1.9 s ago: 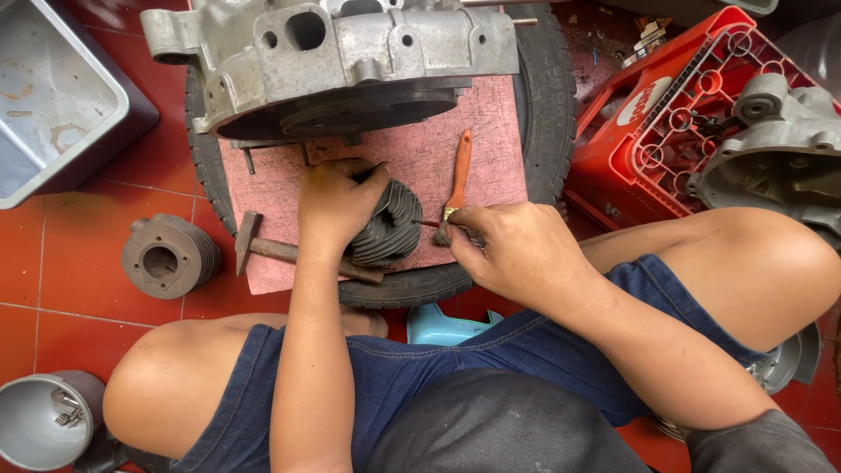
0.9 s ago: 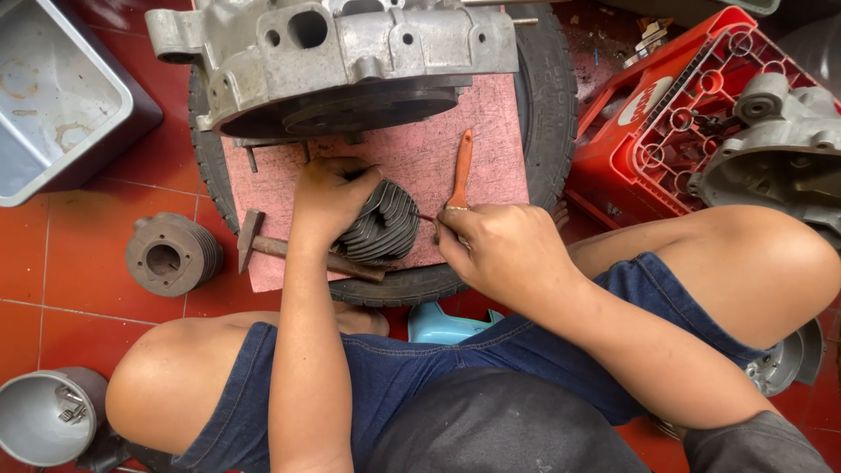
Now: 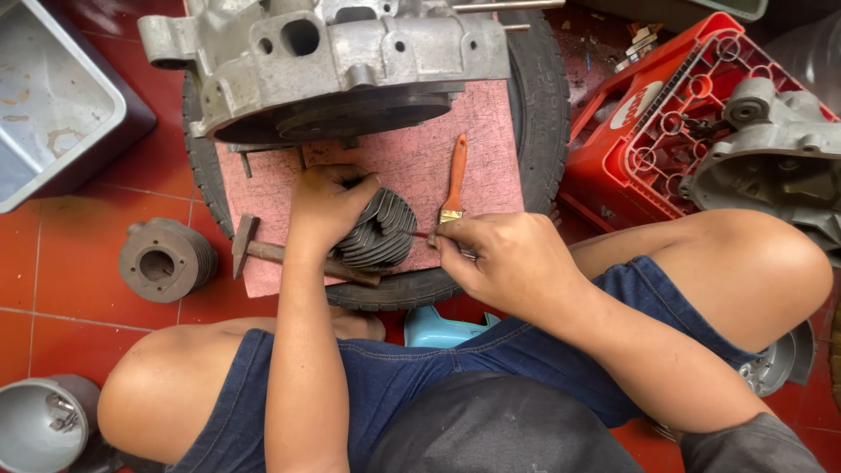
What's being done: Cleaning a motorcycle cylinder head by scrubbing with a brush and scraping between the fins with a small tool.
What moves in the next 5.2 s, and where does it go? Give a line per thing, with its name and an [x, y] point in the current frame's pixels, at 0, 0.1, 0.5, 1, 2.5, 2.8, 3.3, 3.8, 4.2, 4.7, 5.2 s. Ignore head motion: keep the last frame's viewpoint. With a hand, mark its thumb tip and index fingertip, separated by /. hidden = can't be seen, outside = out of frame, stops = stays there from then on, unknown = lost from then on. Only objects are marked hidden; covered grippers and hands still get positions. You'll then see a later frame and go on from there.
finned cylinder head: [374, 229] [376, 228] [374, 229] [373, 229] [375, 222] [371, 223] [377, 223] [370, 217] [372, 215] [373, 215] [384, 214]
small red screwdriver: [442, 240] [441, 237] [435, 233] [431, 234] [436, 221] [446, 222] [439, 225] [442, 219] [436, 232] [439, 218] [458, 213]
left hand: [382, 172]/[373, 191] [381, 173]/[373, 196] [381, 173]/[373, 200] [381, 171]/[373, 195] [380, 166]/[373, 191] [371, 164]/[368, 187] [377, 167]/[374, 190] [371, 169]/[362, 169] [366, 166]/[360, 171] [370, 168]/[360, 163] [390, 165]/[387, 162]
right hand: [444, 241]/[443, 242] [443, 237]/[444, 240] [433, 237]/[439, 239] [425, 234]/[428, 236] [425, 222]/[430, 218] [443, 222]/[443, 220] [429, 228]/[434, 226] [439, 219]/[439, 214] [441, 235]/[439, 228] [437, 223]/[434, 215] [462, 221]/[458, 211]

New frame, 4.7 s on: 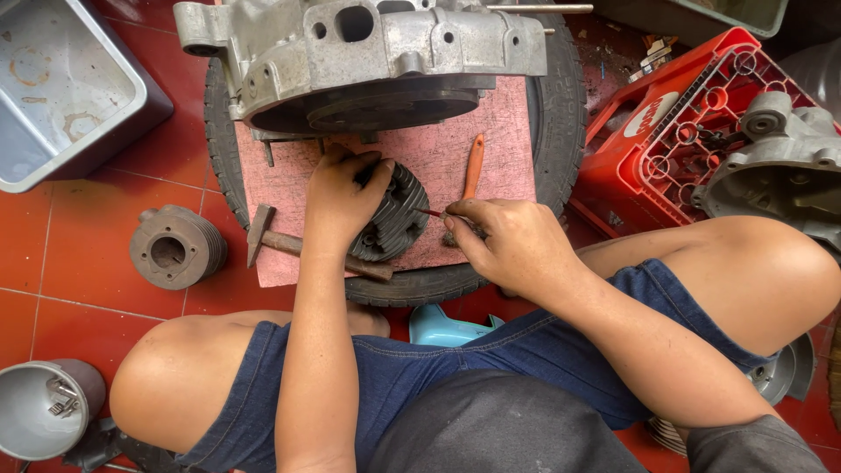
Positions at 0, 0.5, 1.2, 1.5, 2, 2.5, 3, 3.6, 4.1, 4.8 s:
finned cylinder head: [388, 212] [398, 211] [405, 226] [407, 226] [407, 223] [407, 225] [410, 224] [398, 232] [390, 229] [408, 232]
small red screwdriver: [456, 218] [475, 214] [490, 212] [475, 215] [467, 214] [482, 217] [491, 190] [455, 211] [470, 200] [471, 211]
left hand: [388, 164]/[377, 160] [409, 163]/[405, 160] [398, 182]/[398, 178] [404, 188]/[400, 178] [405, 184]/[403, 177] [432, 200]/[400, 174] [421, 204]/[405, 180] [388, 216]/[372, 183] [418, 206]/[385, 190] [438, 199]/[408, 187]
right hand: [454, 222]/[451, 214] [478, 222]/[474, 212] [481, 224]/[480, 204] [462, 221]/[469, 207] [452, 220]/[458, 212] [471, 227]/[476, 215] [463, 186]/[486, 193] [425, 240]/[426, 188] [444, 225]/[442, 180] [446, 237]/[445, 183]

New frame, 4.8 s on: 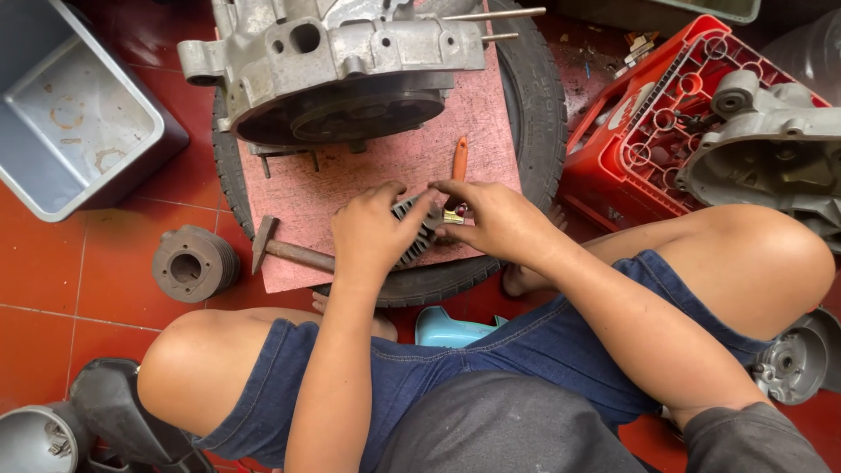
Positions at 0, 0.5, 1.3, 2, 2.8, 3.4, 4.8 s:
finned cylinder head: [405, 231] [374, 223] [372, 228] [370, 228] [372, 229] stops
small red screwdriver: [461, 209] [488, 204] [467, 218] [444, 239] [426, 243] [433, 248] [427, 255]
left hand: [429, 199]/[403, 192] [361, 172]/[362, 199] [355, 194]/[350, 194] [350, 183]/[346, 196] [353, 183]/[349, 199] [358, 187]/[350, 198] [375, 189]/[360, 202]
right hand: [439, 234]/[437, 186] [463, 206]/[468, 207] [460, 228]/[457, 210] [438, 249]/[431, 232] [416, 251]/[409, 234] [427, 255]/[421, 244] [422, 258]/[416, 247]

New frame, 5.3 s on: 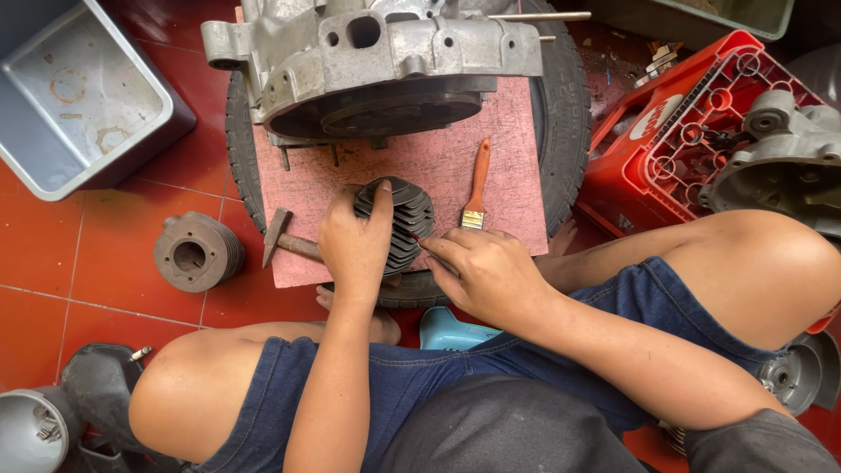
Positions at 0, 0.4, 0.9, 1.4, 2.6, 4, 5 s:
finned cylinder head: [392, 225] [384, 225] [387, 224] [378, 220] [401, 226] [401, 226] [416, 242]
small red screwdriver: [440, 256] [450, 249] [478, 226] [454, 233] [450, 244] [452, 240] [481, 246]
left hand: [386, 187]/[371, 195] [368, 176]/[360, 186] [396, 191]/[371, 189] [360, 180]/[356, 174] [386, 184]/[380, 179] [390, 187]/[380, 181] [394, 193]/[401, 195]
right hand: [433, 259]/[425, 245] [448, 258]/[439, 243] [474, 237]/[473, 222] [450, 244]/[446, 229] [442, 248]/[438, 240] [447, 246]/[455, 241] [478, 254]/[468, 242]

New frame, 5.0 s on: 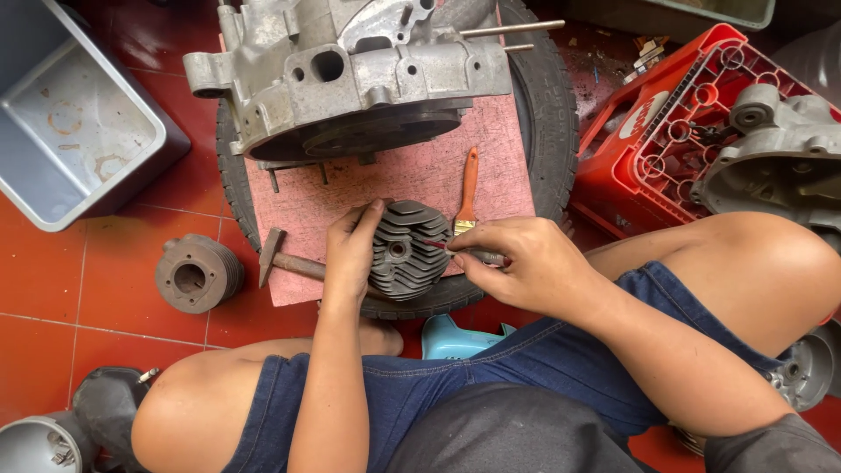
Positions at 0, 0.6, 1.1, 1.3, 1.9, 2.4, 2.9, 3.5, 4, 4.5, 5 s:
finned cylinder head: [407, 250] [419, 253] [417, 251] [415, 249] [393, 240] [392, 238] [394, 238] [399, 235] [393, 221] stops
small red screwdriver: [468, 252] [454, 273] [461, 268] [464, 262] [463, 246] [456, 248] [472, 245] [495, 173] [506, 181] stops
rusty cylinder barrel: [198, 273] [198, 273] [198, 273] [198, 273] [198, 273] [198, 273] [198, 273] [198, 273] [198, 273] [198, 273] [217, 272]
left hand: [382, 203]/[390, 204] [396, 217]/[399, 205] [393, 214]/[404, 201] [392, 209]/[402, 198] [377, 193]/[368, 196] [381, 196]/[366, 199] [385, 199]/[371, 191] [438, 261]/[392, 191] [350, 214]/[323, 202] [242, 257]/[229, 257] [270, 267]/[232, 267]
right hand: [465, 260]/[454, 249] [449, 278]/[441, 273] [462, 272]/[458, 267] [461, 270]/[457, 263] [460, 258]/[458, 245] [456, 258]/[455, 249] [472, 254]/[477, 243] [490, 211]/[493, 196] [469, 231]/[474, 212] [375, 265]/[377, 252] [348, 295]/[344, 278]

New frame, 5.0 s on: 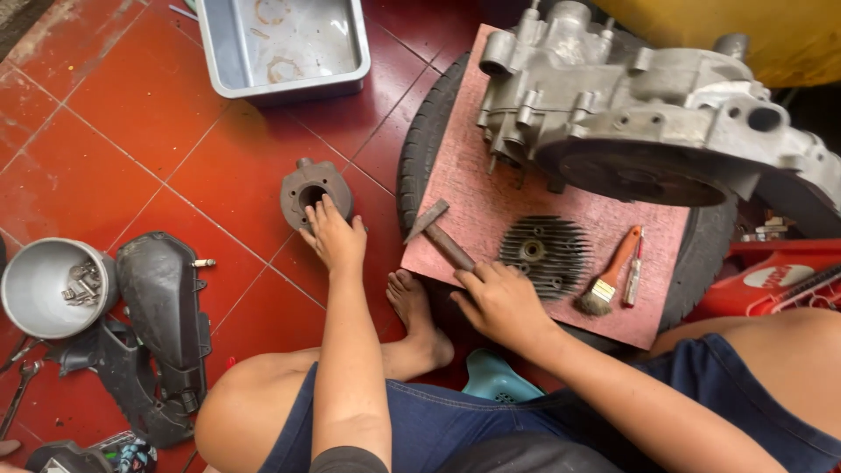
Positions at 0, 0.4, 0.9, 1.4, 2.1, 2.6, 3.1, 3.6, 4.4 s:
finned cylinder head: [544, 258] [544, 258] [544, 258] [553, 259] [625, 289] [699, 278] [689, 258] [713, 263] [713, 263]
rusty cylinder barrel: [315, 196] [321, 200] [343, 242] [381, 269] stops
left hand: [357, 220]/[325, 198] [358, 222]/[335, 207] [346, 229]/[342, 226] [545, 235]/[546, 226] [655, 281]/[657, 266] [677, 304]/[679, 274] [679, 273]/[672, 243] [621, 281]/[623, 263] [412, 230]/[404, 213]
right hand: [456, 295]/[461, 278] [374, 272]/[372, 250] [360, 308]/[359, 289] [538, 282]/[573, 239] [589, 328]/[645, 258] [640, 290]/[716, 270] [654, 268]/[715, 245] [620, 289]/[634, 282] [463, 302]/[488, 286]

